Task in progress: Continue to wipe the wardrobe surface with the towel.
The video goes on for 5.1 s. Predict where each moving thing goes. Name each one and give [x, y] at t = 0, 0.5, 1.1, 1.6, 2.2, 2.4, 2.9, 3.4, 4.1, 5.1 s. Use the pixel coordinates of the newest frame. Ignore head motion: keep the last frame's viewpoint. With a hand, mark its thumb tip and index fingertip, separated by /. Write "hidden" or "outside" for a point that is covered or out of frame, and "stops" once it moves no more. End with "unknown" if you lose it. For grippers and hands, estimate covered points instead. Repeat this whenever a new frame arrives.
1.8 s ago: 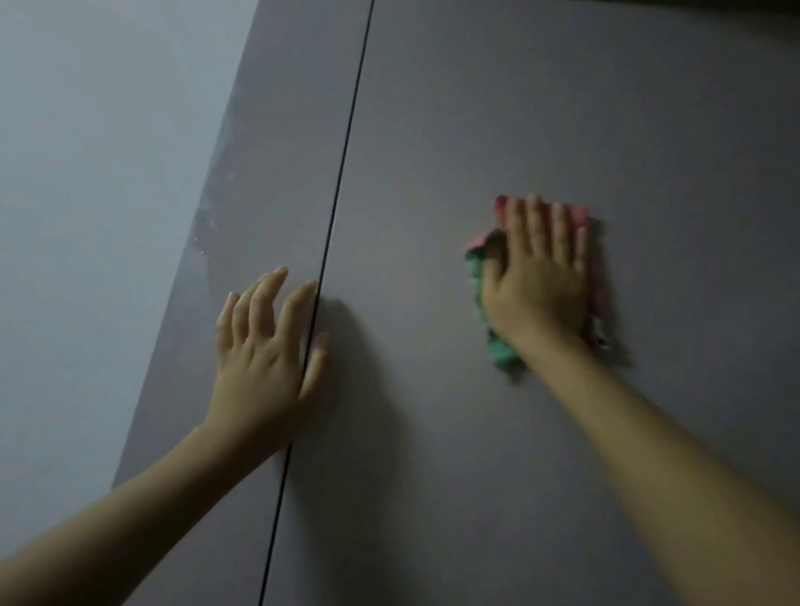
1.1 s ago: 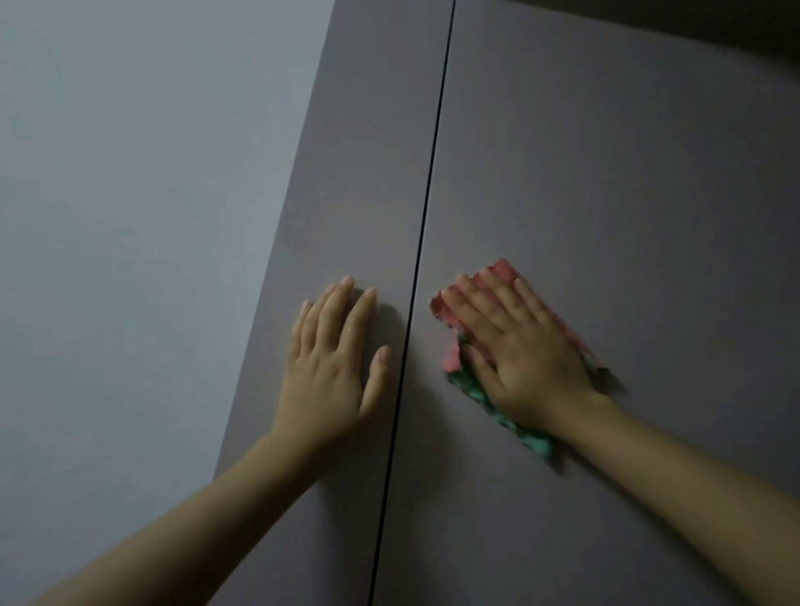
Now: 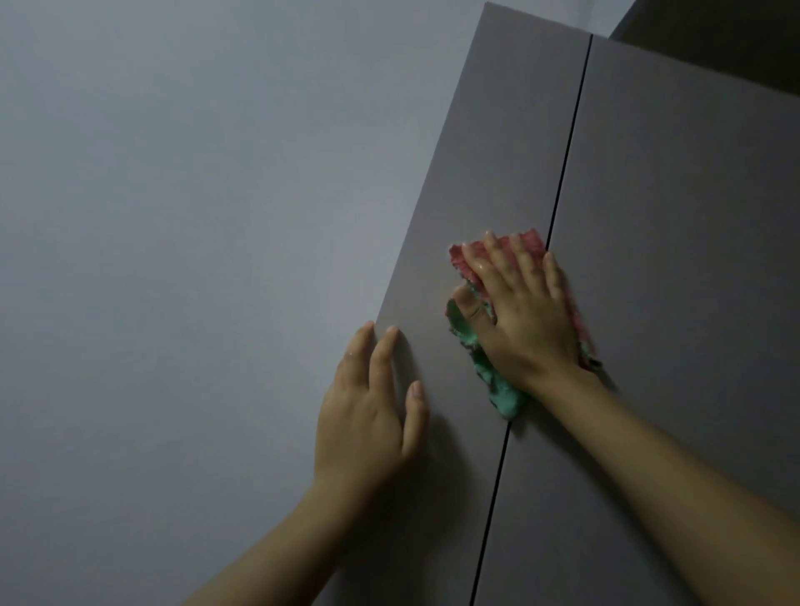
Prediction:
pink and green towel: [516, 317] [511, 323] [458, 361] [436, 425] [450, 526] [578, 543] [617, 545] [741, 536] outside outside
left hand: [417, 377]/[389, 329] [410, 378]/[380, 332] [387, 442]/[351, 374] [346, 468]/[338, 409] [362, 481]/[329, 412] [369, 492]/[327, 418] [400, 491]/[320, 420] [436, 497]/[367, 420] outside/[752, 500] outside/[784, 505]
right hand: [458, 292]/[472, 233] [440, 308]/[452, 246] [394, 345]/[405, 287] [373, 405]/[384, 345] [384, 523]/[378, 453] [502, 514]/[499, 445] [550, 497]/[566, 431] [675, 484]/[700, 428] outside/[788, 531] outside

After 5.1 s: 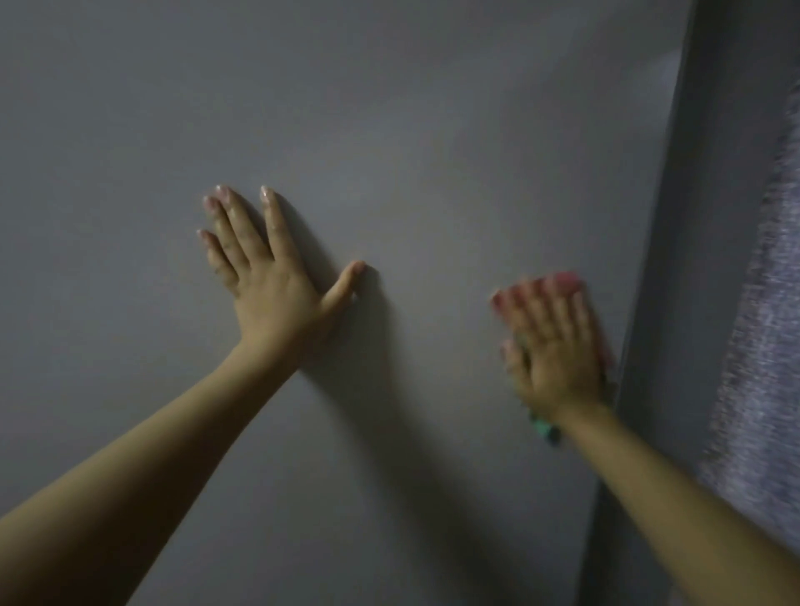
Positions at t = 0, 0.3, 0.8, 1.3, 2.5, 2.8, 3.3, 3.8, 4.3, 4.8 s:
pink and green towel: [552, 347] [531, 379] [521, 434] [495, 450] [276, 287] [254, 379] [135, 379] [17, 404] outside outside
left hand: [364, 257]/[258, 185] [362, 257]/[259, 186] [363, 257]/[259, 188] [359, 258]/[259, 189] [95, 366]/[65, 309] [39, 386]/[15, 328] outside outside outside outside
right hand: [502, 334]/[506, 284] [493, 350]/[515, 307] [476, 415]/[482, 369] [444, 436]/[442, 392] [218, 267]/[235, 212] [201, 378]/[180, 328] [83, 380]/[54, 325] outside outside outside

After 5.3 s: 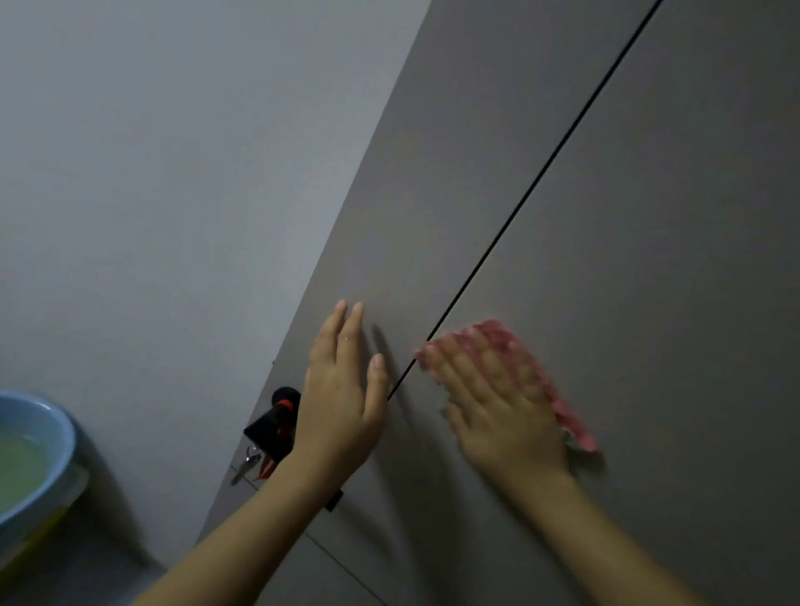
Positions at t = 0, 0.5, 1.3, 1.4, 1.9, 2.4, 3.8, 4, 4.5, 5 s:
pink and green towel: [500, 395] [491, 379] [521, 425] [606, 471] [696, 554] outside outside outside outside outside
left hand: [382, 354]/[359, 299] [373, 395]/[359, 319] [447, 423]/[414, 355] [464, 438]/[416, 355] [474, 470]/[420, 369] outside/[708, 538] outside/[755, 557] outside/[759, 556] outside/[757, 553] outside/[602, 571]
right hand: [451, 387]/[439, 335] [439, 355]/[437, 303] [476, 404]/[497, 344] [555, 438]/[586, 369] [654, 513]/[704, 460] outside outside outside outside outside

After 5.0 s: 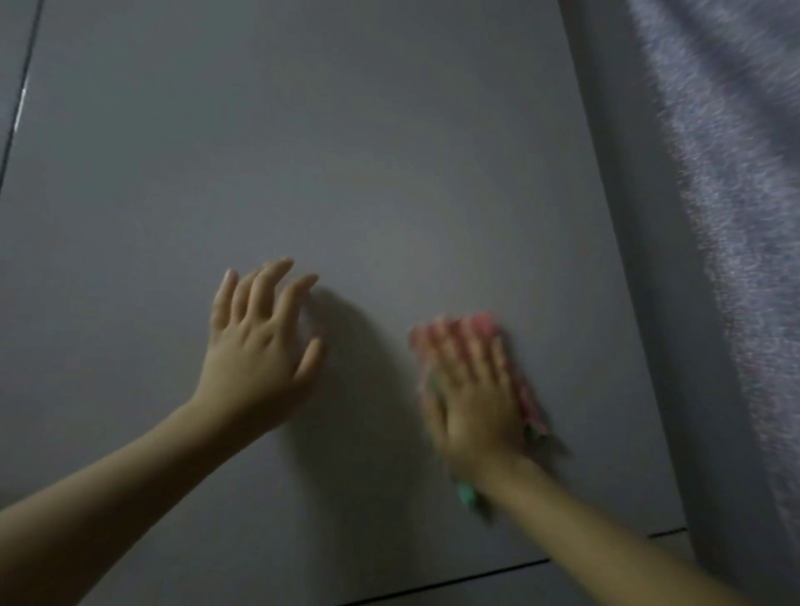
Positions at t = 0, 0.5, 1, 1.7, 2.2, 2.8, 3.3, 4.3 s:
pink and green towel: [475, 400] [361, 398] [225, 416] [86, 515] outside outside outside [310, 540]
left hand: [320, 330]/[308, 279] [289, 344]/[279, 286] [113, 469]/[94, 400] outside outside outside outside outside
right hand: [425, 378]/[428, 327] [297, 392]/[290, 335] [156, 430]/[130, 375] [12, 570]/outside outside outside outside [268, 524]/[270, 449]

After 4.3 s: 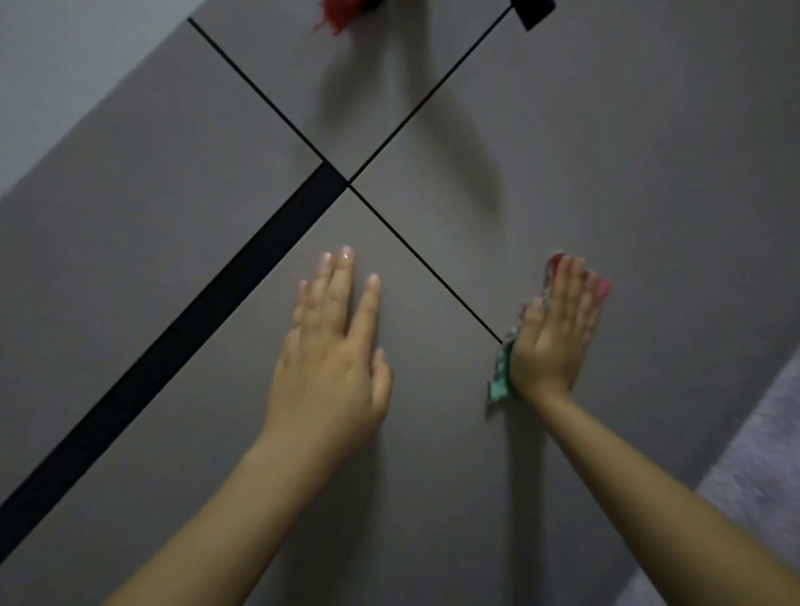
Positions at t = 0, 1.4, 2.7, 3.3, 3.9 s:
pink and green towel: [550, 327] [671, 454] [580, 511] [538, 406] [447, 366]
left hand: [376, 344]/[361, 273] [625, 381]/[642, 338] [502, 395]/[523, 338] [457, 377]/[457, 305] [351, 342]/[341, 267]
right hand: [537, 297]/[568, 257] [662, 423]/[682, 405] [563, 475]/[592, 452] [518, 375]/[553, 350] [404, 344]/[425, 294]

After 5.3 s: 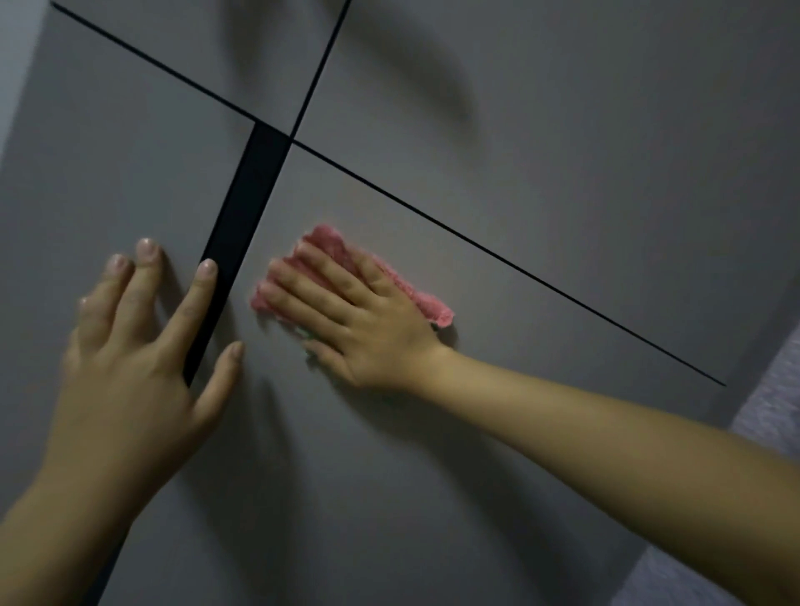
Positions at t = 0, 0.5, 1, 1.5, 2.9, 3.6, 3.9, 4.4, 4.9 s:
pink and green towel: [346, 300] [214, 323] [109, 365] [157, 409] [505, 446] [609, 514] [572, 518] [555, 584] [593, 550]
left hand: [229, 344]/[194, 259] [16, 428]/outside outside [107, 473]/[39, 414] [444, 497]/[423, 430] [571, 488]/[565, 433] [576, 493]/[569, 439] [562, 509]/[551, 456] [565, 521]/[559, 467]
right hand: [305, 322]/[279, 274] [156, 342]/[120, 281] [40, 396]/outside [115, 428]/[69, 379] [481, 426]/[513, 392] [599, 490]/[620, 466] [540, 494]/[572, 468] [534, 558]/[552, 527] [586, 523]/[612, 502]

